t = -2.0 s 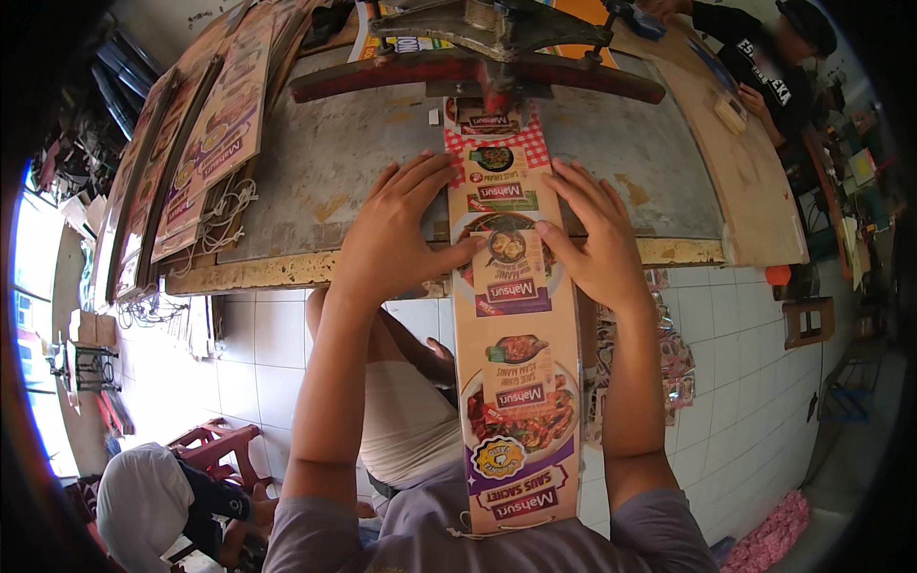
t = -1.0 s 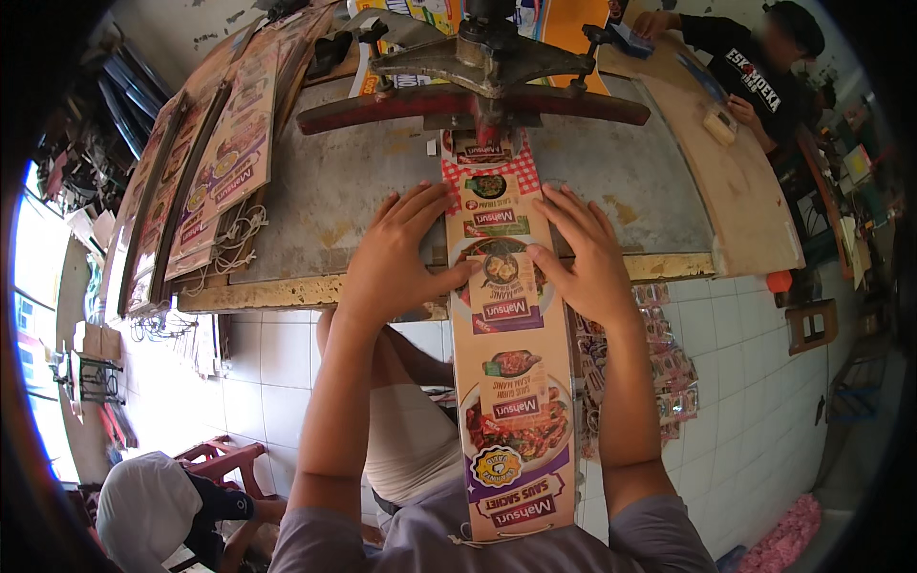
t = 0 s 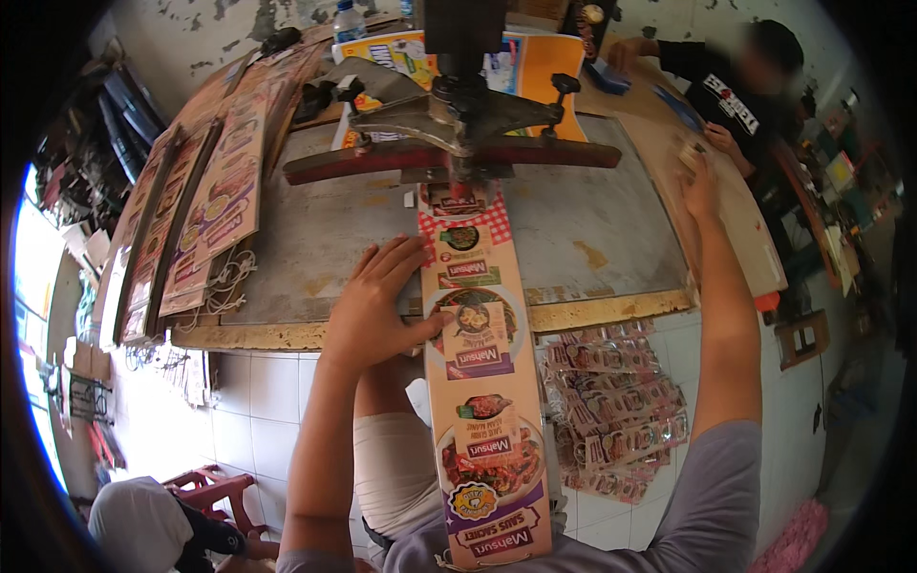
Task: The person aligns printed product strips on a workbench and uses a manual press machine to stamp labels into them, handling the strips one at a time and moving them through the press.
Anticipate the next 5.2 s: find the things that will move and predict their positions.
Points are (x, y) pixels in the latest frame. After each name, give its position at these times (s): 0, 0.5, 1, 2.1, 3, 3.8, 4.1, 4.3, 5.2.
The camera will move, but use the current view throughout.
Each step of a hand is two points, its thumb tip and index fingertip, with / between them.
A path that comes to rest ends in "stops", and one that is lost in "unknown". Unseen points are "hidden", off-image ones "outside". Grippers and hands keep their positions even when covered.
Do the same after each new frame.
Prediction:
small wooden block: (692, 156) (687, 158) (684, 190) (462, 229) (462, 220) stops
left hand: (445, 315)/(424, 251) (443, 314)/(426, 250) (446, 308)/(429, 246) (444, 309)/(425, 244) (445, 311)/(428, 247) (439, 313)/(425, 247) (438, 311)/(422, 240) (438, 310)/(420, 229) (442, 314)/(423, 205)
right hand: (685, 170)/(702, 152) (686, 169)/(696, 155) (689, 202)/(691, 183) (483, 270)/(462, 237) (470, 247)/(463, 214) (503, 228)/(505, 203) stops

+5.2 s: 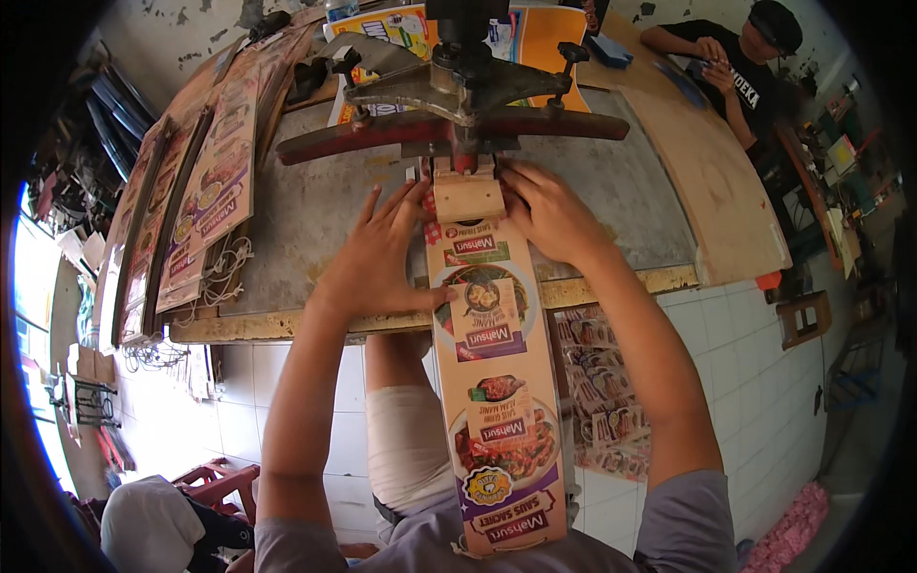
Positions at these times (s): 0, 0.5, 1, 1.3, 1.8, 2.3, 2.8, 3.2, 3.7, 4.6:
small wooden block: (467, 195) (467, 195) (469, 196) (469, 196) (529, 266) (698, 150) (701, 145) stops
left hand: (447, 293)/(424, 180) (453, 289)/(423, 192) (458, 293)/(425, 195) (457, 292)/(423, 192) (393, 365)/(355, 307) (375, 343)/(320, 328) (367, 341)/(317, 330) stops
right hand: (512, 200)/(506, 172) (513, 196)/(509, 170) (495, 220)/(494, 183) (495, 219)/(495, 183) (564, 308)/(569, 275) (703, 163)/(706, 153) (707, 159)/(711, 144) (702, 161)/(708, 146) (705, 169)/(715, 151) (671, 221)/(681, 203)

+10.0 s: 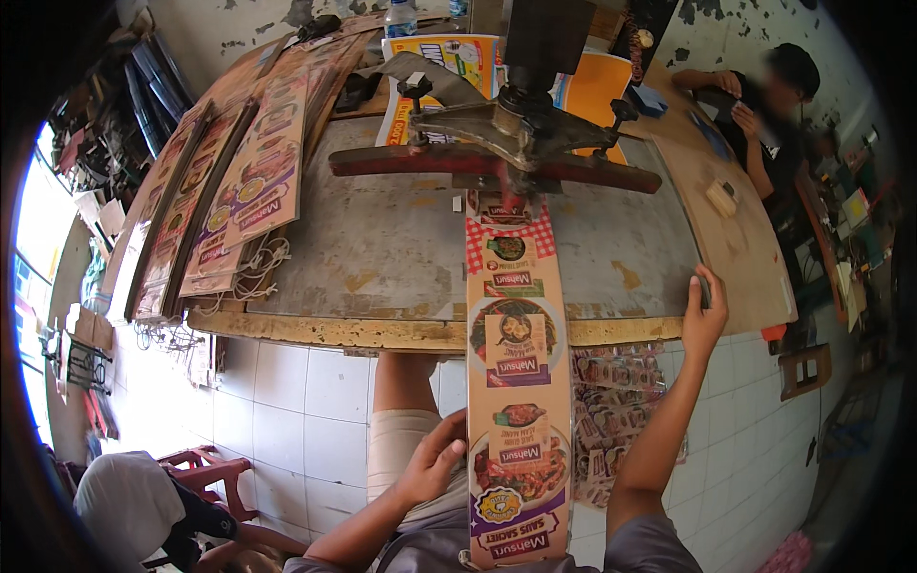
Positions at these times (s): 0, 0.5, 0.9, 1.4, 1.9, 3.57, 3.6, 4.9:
long printed Mahsuri sachet display strip: (517, 378) (521, 378) (520, 374) (521, 365) (520, 320) (513, 334) stops
left hand: (463, 441)/(462, 403) (479, 450)/(481, 410) (483, 443)/(477, 397) (481, 429)/(466, 377) (466, 345)/(457, 302) (475, 346)/(473, 301) stops
right hand: (696, 278)/(700, 266) (615, 321)/(620, 292) (554, 351)/(561, 303) (551, 341)/(560, 290) (540, 275)/(548, 229) (547, 304)/(558, 263) stops

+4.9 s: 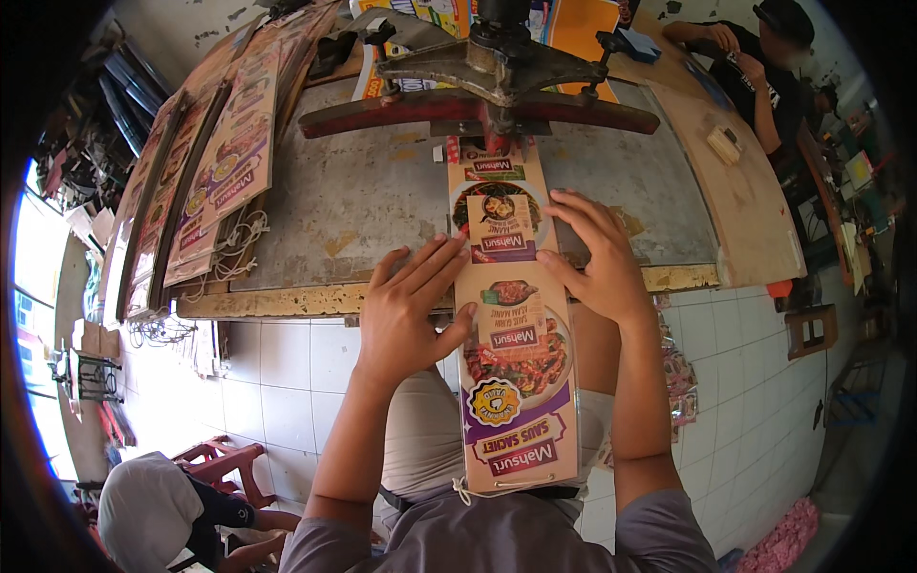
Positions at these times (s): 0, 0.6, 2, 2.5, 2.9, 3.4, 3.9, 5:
small wooden block: (724, 145) (724, 145) (694, 177) (507, 233) (499, 176) (499, 178) (499, 183) (486, 182)
left hand: (464, 305)/(462, 254) (452, 309)/(460, 262) (467, 296)/(486, 264) (462, 294)/(481, 262) (467, 296)/(486, 264) (465, 297)/(486, 268) (467, 299)/(485, 272) (427, 202)/(435, 160)
right hand: (543, 256)/(553, 211) (623, 207)/(626, 184) (705, 207)/(703, 182) (535, 283)/(522, 246) (506, 210)/(494, 179) (505, 209)/(494, 177) (508, 210)/(505, 180) (538, 189)/(531, 154)

